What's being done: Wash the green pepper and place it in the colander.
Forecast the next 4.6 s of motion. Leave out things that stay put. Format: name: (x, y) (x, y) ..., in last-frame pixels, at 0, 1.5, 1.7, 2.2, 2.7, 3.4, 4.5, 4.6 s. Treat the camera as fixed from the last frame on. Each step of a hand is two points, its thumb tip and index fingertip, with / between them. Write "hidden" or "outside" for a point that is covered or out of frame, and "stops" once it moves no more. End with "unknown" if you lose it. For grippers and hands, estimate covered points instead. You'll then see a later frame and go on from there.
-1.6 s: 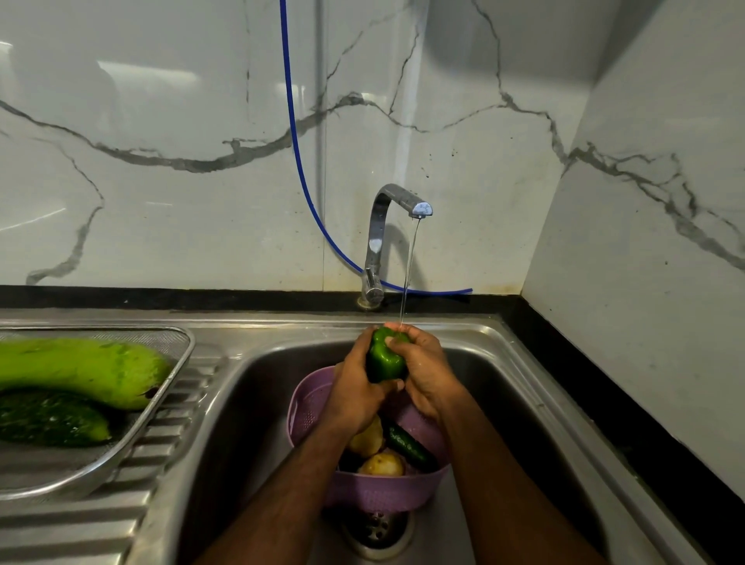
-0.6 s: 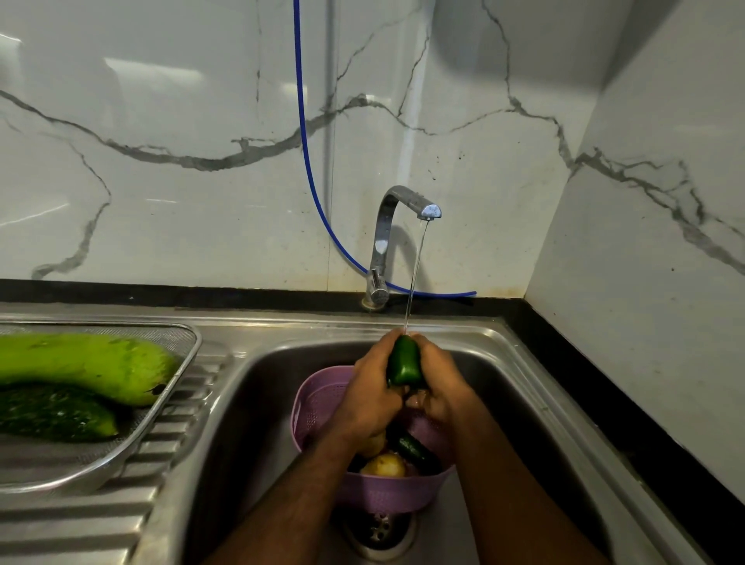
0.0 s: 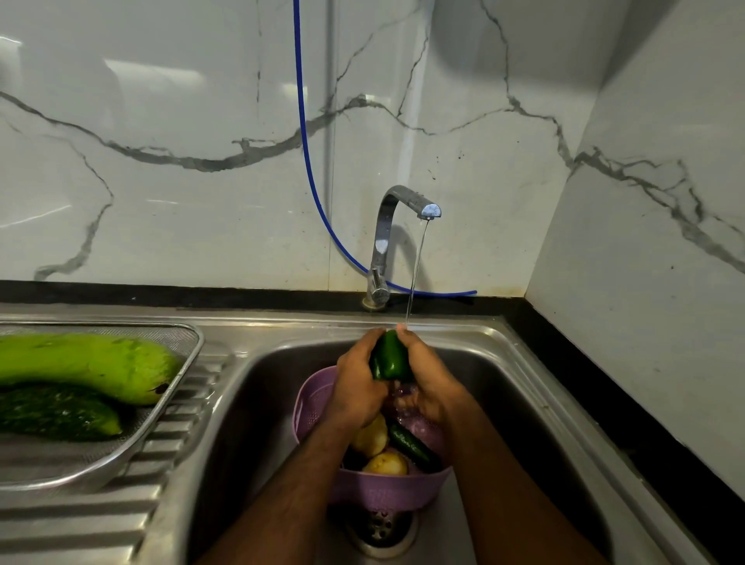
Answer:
left hand: (393, 381)/(387, 328) (395, 373)/(385, 335) (399, 372)/(390, 343) (378, 339)/(385, 330) (388, 345)/(386, 320) (386, 352)/(383, 335) (394, 373)/(383, 334) (391, 369)/(379, 332)
right hand: (393, 328)/(383, 344) (400, 326)/(392, 317) (403, 318)/(396, 314) (416, 324)/(399, 324) (408, 325)/(393, 346) (405, 341)/(392, 341) (392, 347)/(400, 326) (390, 341)/(395, 325)

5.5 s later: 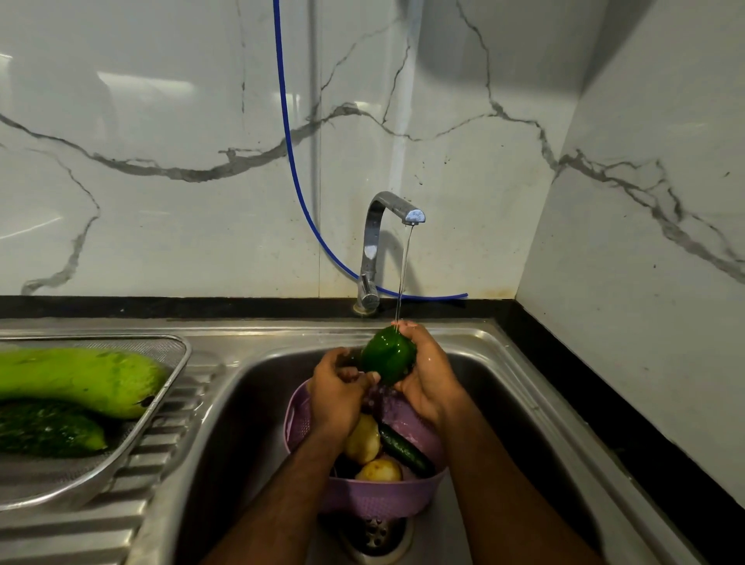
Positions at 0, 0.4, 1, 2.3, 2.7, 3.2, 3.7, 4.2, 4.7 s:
left hand: (373, 375)/(360, 358) (379, 347)/(397, 355) (390, 388)/(384, 337) (384, 343)/(388, 341) (388, 366)/(380, 330) (391, 358)/(377, 352) (391, 373)/(377, 350) (389, 374)/(379, 351) (390, 376)/(376, 358)
right hand: (398, 328)/(388, 326) (396, 343)/(395, 328) (388, 331)/(381, 330) (403, 326)/(390, 327) (385, 336)/(386, 329) (392, 337)/(383, 332) (402, 342)/(392, 337) (400, 344)/(391, 338) (392, 347)/(382, 345)

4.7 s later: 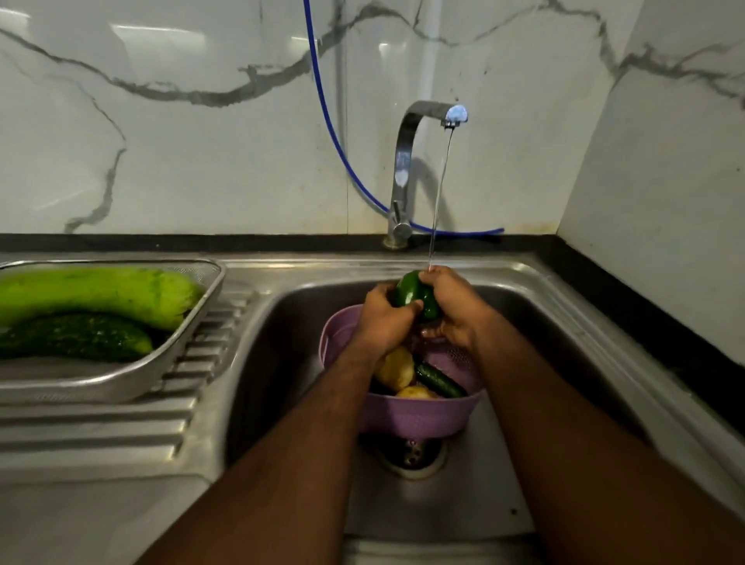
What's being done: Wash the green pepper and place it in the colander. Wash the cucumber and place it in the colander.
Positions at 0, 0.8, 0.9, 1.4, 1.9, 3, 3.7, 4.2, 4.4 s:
green bell pepper: (417, 297) (415, 281) (421, 280) (419, 281) (388, 283) (120, 333) (122, 340) stops
smooth dark green cucumber: (438, 380) (438, 380) (438, 380) (438, 380) (438, 380) (438, 380) (438, 380) (422, 370) (427, 364)
left hand: (424, 304)/(408, 289) (406, 272)/(410, 268) (415, 274)/(406, 257) (422, 307)/(395, 262) (309, 236)/(295, 237) (46, 294)/(34, 306) (385, 275)/(381, 284) (380, 328)/(381, 334) (386, 333)/(386, 337)
right hand: (425, 276)/(415, 275) (423, 254)/(420, 262) (436, 254)/(430, 261) (412, 274)/(423, 266) (361, 284)/(390, 263) (115, 333)/(118, 286) (430, 303)/(411, 298) (414, 375)/(416, 364) (423, 382)/(425, 362)

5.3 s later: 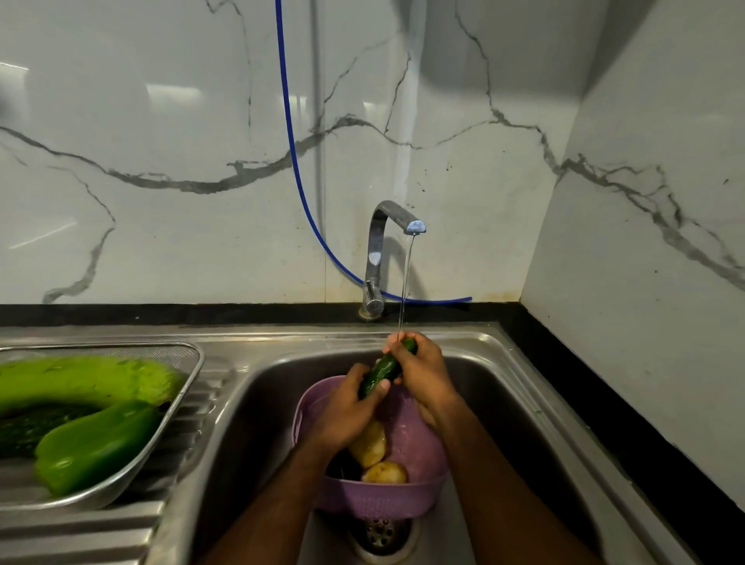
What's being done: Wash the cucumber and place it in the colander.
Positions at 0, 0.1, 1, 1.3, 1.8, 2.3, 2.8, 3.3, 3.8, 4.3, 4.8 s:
smooth dark green cucumber: (388, 367) (380, 370) (380, 390) (378, 387) (375, 382) (380, 376) (391, 384) (379, 357) (388, 366) (388, 380) (375, 382)
left hand: (387, 382)/(383, 379) (383, 374)/(385, 381) (376, 361)/(392, 394) (375, 364)/(386, 393) (375, 368)/(384, 381) (375, 362)/(395, 366) (404, 399)/(394, 355) (370, 344)/(368, 343) (379, 369)/(390, 372) (385, 365)/(393, 381) (369, 359)/(380, 408)
right hand: (389, 341)/(387, 340) (392, 331)/(382, 339) (396, 329)/(383, 332) (393, 326)/(378, 342) (394, 323)/(374, 335) (373, 354)/(370, 334) (394, 325)/(375, 349) (403, 334)/(408, 350) (381, 344)/(388, 333) (399, 320)/(392, 327) (398, 317)/(386, 332)

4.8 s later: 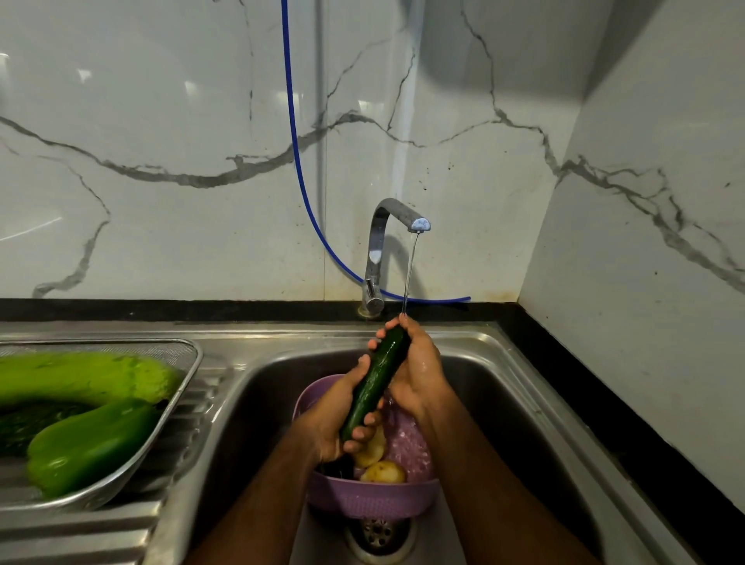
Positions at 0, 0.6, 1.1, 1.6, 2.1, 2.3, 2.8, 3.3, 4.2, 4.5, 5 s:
smooth dark green cucumber: (376, 381) (376, 380) (387, 376) (392, 365) (386, 367) (391, 362) (422, 344) (411, 335) (380, 363) (379, 376) (371, 377)
left hand: (370, 358)/(381, 407) (366, 358)/(379, 406) (383, 359)/(397, 371) (385, 353)/(402, 371) (382, 348)/(395, 372) (379, 356)/(382, 368) (374, 363)/(394, 377) (390, 375)/(390, 354) (392, 391)/(379, 378) (379, 377)/(390, 394) (366, 353)/(378, 396)
right hand: (400, 316)/(387, 330) (404, 314)/(382, 328) (410, 313)/(392, 324) (397, 313)/(390, 320) (404, 312)/(389, 319) (382, 337)/(388, 323) (432, 314)/(453, 307) (376, 350)/(405, 322) (391, 310)/(381, 319) (403, 317)/(387, 323) (394, 319)/(377, 324)

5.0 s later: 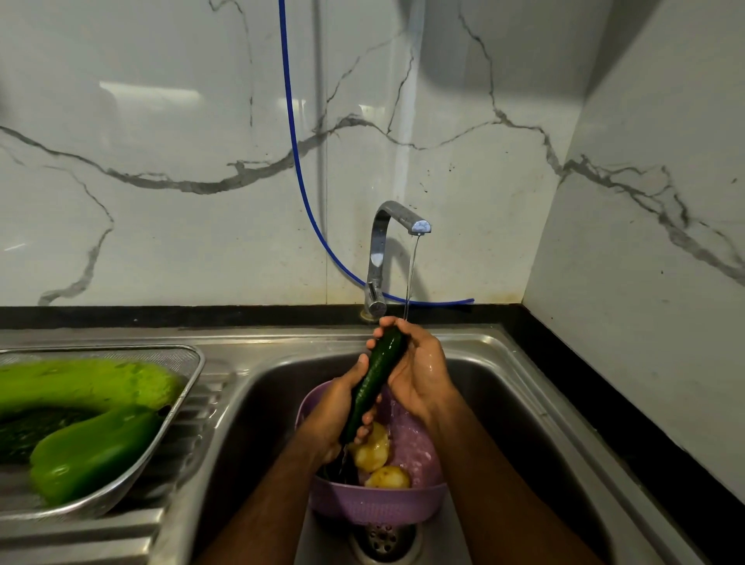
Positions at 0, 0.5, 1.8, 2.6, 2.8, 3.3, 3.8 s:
smooth dark green cucumber: (374, 381) (374, 382) (420, 349) (394, 356) (390, 365) (387, 373) (377, 373)
left hand: (369, 357)/(381, 400) (367, 358)/(381, 403) (393, 372)/(395, 368) (377, 352)/(381, 399) (374, 369)/(381, 397) (381, 389)/(388, 374) (384, 370)/(386, 377)
right hand: (396, 322)/(380, 327) (395, 323)/(381, 329) (445, 317)/(454, 315) (390, 321)/(385, 329) (403, 314)/(395, 319) (403, 321)/(393, 322) (401, 328)/(392, 322)

